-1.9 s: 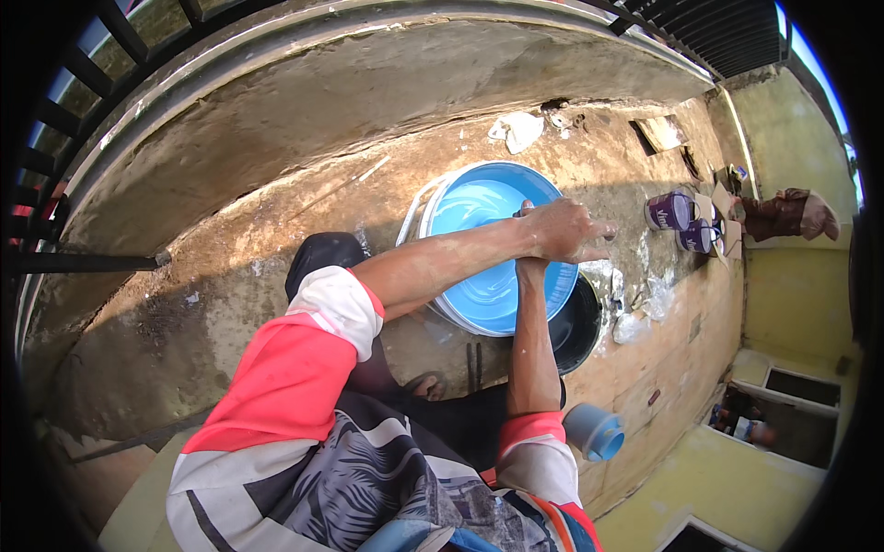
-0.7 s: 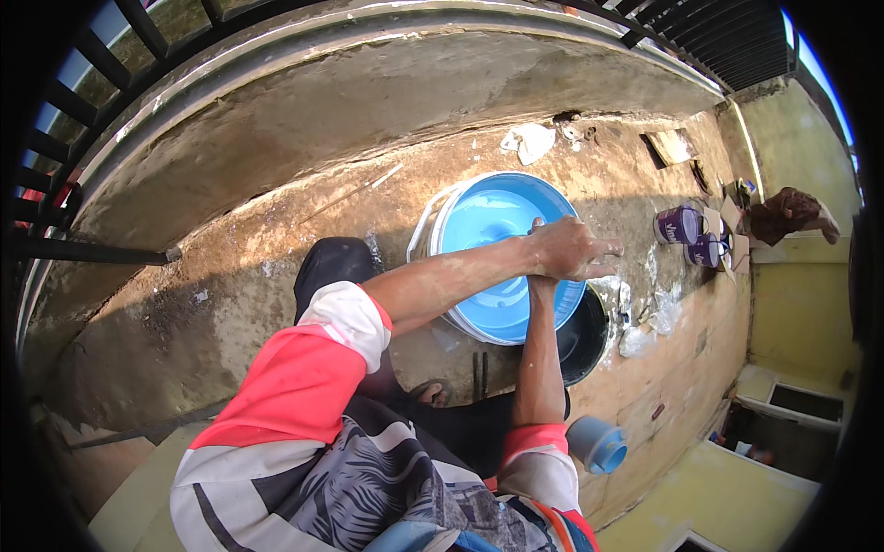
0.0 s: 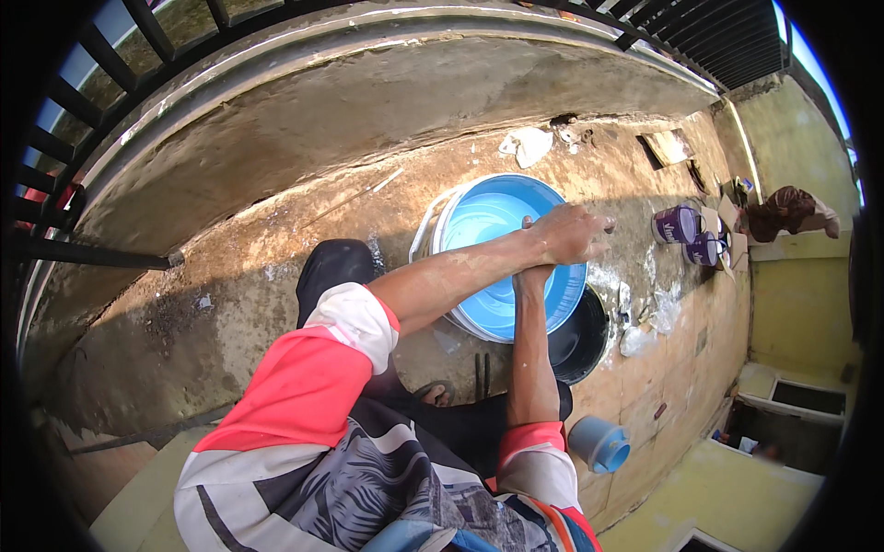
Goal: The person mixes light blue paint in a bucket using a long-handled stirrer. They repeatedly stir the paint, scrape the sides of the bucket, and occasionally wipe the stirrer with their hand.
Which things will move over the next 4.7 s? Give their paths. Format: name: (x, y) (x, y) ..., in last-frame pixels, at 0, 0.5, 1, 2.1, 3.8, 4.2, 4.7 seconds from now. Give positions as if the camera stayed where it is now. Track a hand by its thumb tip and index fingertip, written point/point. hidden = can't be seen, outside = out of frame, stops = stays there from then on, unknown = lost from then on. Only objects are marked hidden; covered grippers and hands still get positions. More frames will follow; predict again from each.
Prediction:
bamboo stirring stick: (532, 237) (530, 236) (553, 246) (552, 267) (524, 235) (540, 243) (544, 244)
left hand: (603, 248)/(606, 230) (610, 267)/(614, 240) (596, 223)/(597, 171) (403, 195)/(415, 198) (578, 215)/(576, 209) (589, 248)/(591, 227) (475, 102)/(483, 117)
right hand: (525, 227)/(540, 221) (530, 226)/(550, 214) (550, 220)/(562, 221) (547, 236)/(551, 247) (490, 221)/(501, 207) (511, 219)/(522, 209) (547, 211)/(552, 223)

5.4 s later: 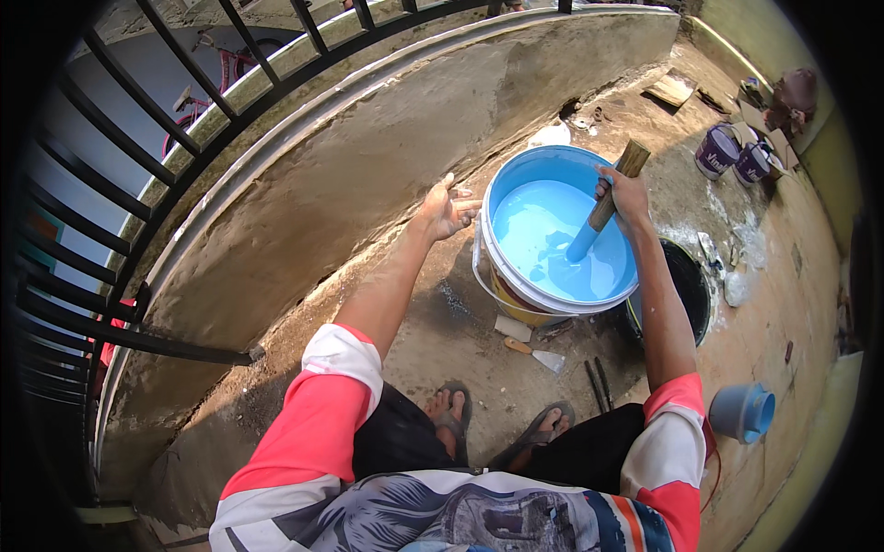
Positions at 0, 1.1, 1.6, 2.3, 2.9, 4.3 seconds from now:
bamboo stirring stick: (606, 204) (614, 207) (614, 207) (518, 209) (548, 197) (552, 202)
left hand: (450, 173)/(468, 190) (455, 161)/(479, 183) (454, 167)/(477, 192) (509, 107)/(518, 117) (589, 122)/(582, 135) (605, 151)/(594, 131)
right hand: (597, 167)/(606, 176) (605, 166)/(613, 173) (606, 166)/(611, 175) (494, 198)/(503, 193) (524, 188)/(525, 193) (529, 177)/(530, 165)

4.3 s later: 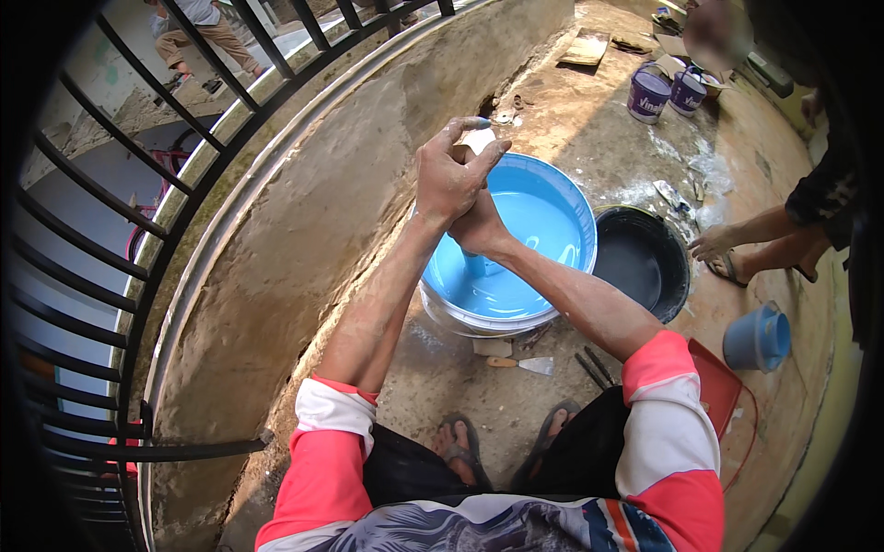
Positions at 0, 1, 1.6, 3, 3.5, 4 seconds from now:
bamboo stirring stick: (470, 221) (478, 207) (483, 210) (483, 212) (474, 207) (487, 208)
left hand: (502, 150)/(486, 132) (507, 144)/(491, 124) (515, 162)/(497, 134) (507, 151)/(493, 127) (503, 137)/(486, 115) (506, 142)/(489, 118)
right hand: (441, 202)/(440, 190) (449, 200)/(452, 183) (454, 203)/(454, 183) (454, 207)/(452, 179) (448, 194)/(450, 185) (451, 191)/(452, 167)

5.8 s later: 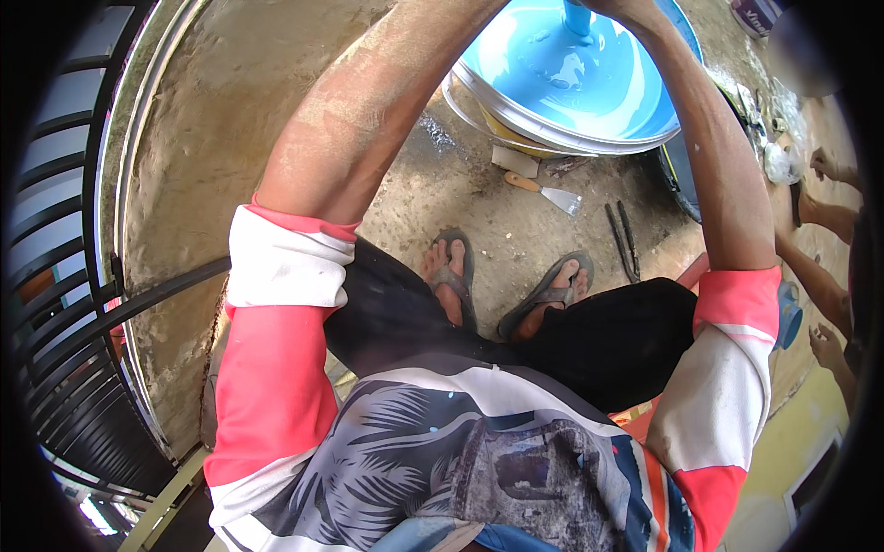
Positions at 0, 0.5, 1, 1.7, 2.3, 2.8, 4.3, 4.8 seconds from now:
bamboo stirring stick: (577, 14) outside outside outside outside outside outside outside

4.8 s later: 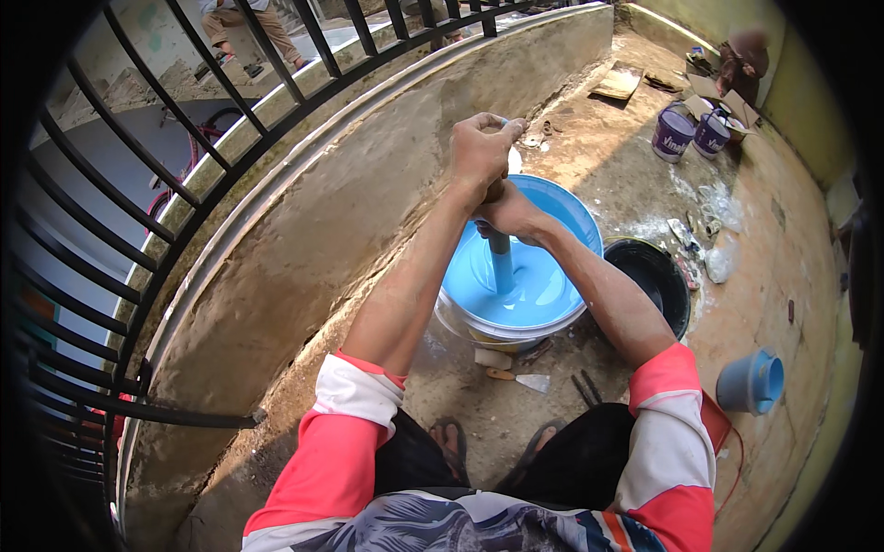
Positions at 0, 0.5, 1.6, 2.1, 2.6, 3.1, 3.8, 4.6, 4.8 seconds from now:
bamboo stirring stick: (496, 228) (509, 224) (485, 234) (521, 217) (492, 244) (516, 225) (514, 215) (502, 240) (510, 218)
left hand: (520, 122)/(507, 127) (522, 120)/(511, 125) (518, 154)/(503, 158) (541, 160)/(535, 158) (537, 162)/(523, 156) (532, 140)/(524, 141) (521, 143)/(517, 146) (553, 150)/(542, 144) (552, 154)/(542, 146)
right hand: (468, 210)/(467, 207) (478, 207)/(481, 209) (461, 227)/(462, 226) (498, 211)/(495, 199) (467, 222)/(468, 219) (488, 215)/(493, 213) (490, 207)/(493, 206) (483, 216)/(482, 202) (487, 198)/(487, 184)

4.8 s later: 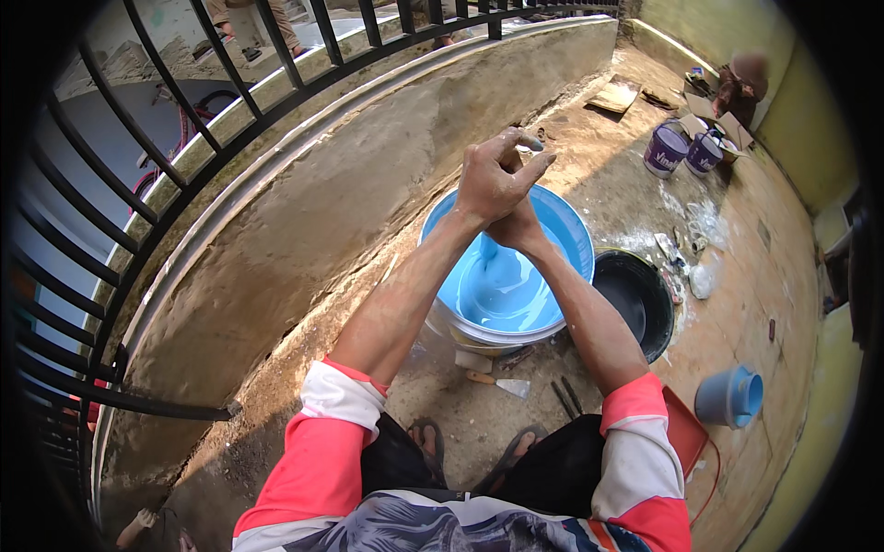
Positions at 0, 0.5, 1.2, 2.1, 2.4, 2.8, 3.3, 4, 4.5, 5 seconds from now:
bamboo stirring stick: (497, 221) (498, 223) (493, 235) (478, 234) (493, 217) (501, 229) (489, 226) (479, 227) (485, 221) (490, 225)
left hand: (545, 160)/(536, 151) (537, 160)/(527, 151) (540, 162)/(528, 151) (527, 167)/(517, 156) (523, 162)/(514, 155) (536, 176)/(526, 162) (518, 174)/(509, 168) (528, 165)/(515, 154) (525, 166)/(518, 154) (520, 174)/(515, 158)
right hand: (474, 200)/(475, 185) (469, 205)/(474, 202) (470, 218)/(473, 211) (458, 221)/(460, 206) (483, 218)/(486, 208) (478, 220)/(486, 204) (475, 223)/(480, 205) (457, 219)/(462, 214) (465, 210)/(468, 208) (472, 217)/(478, 208)

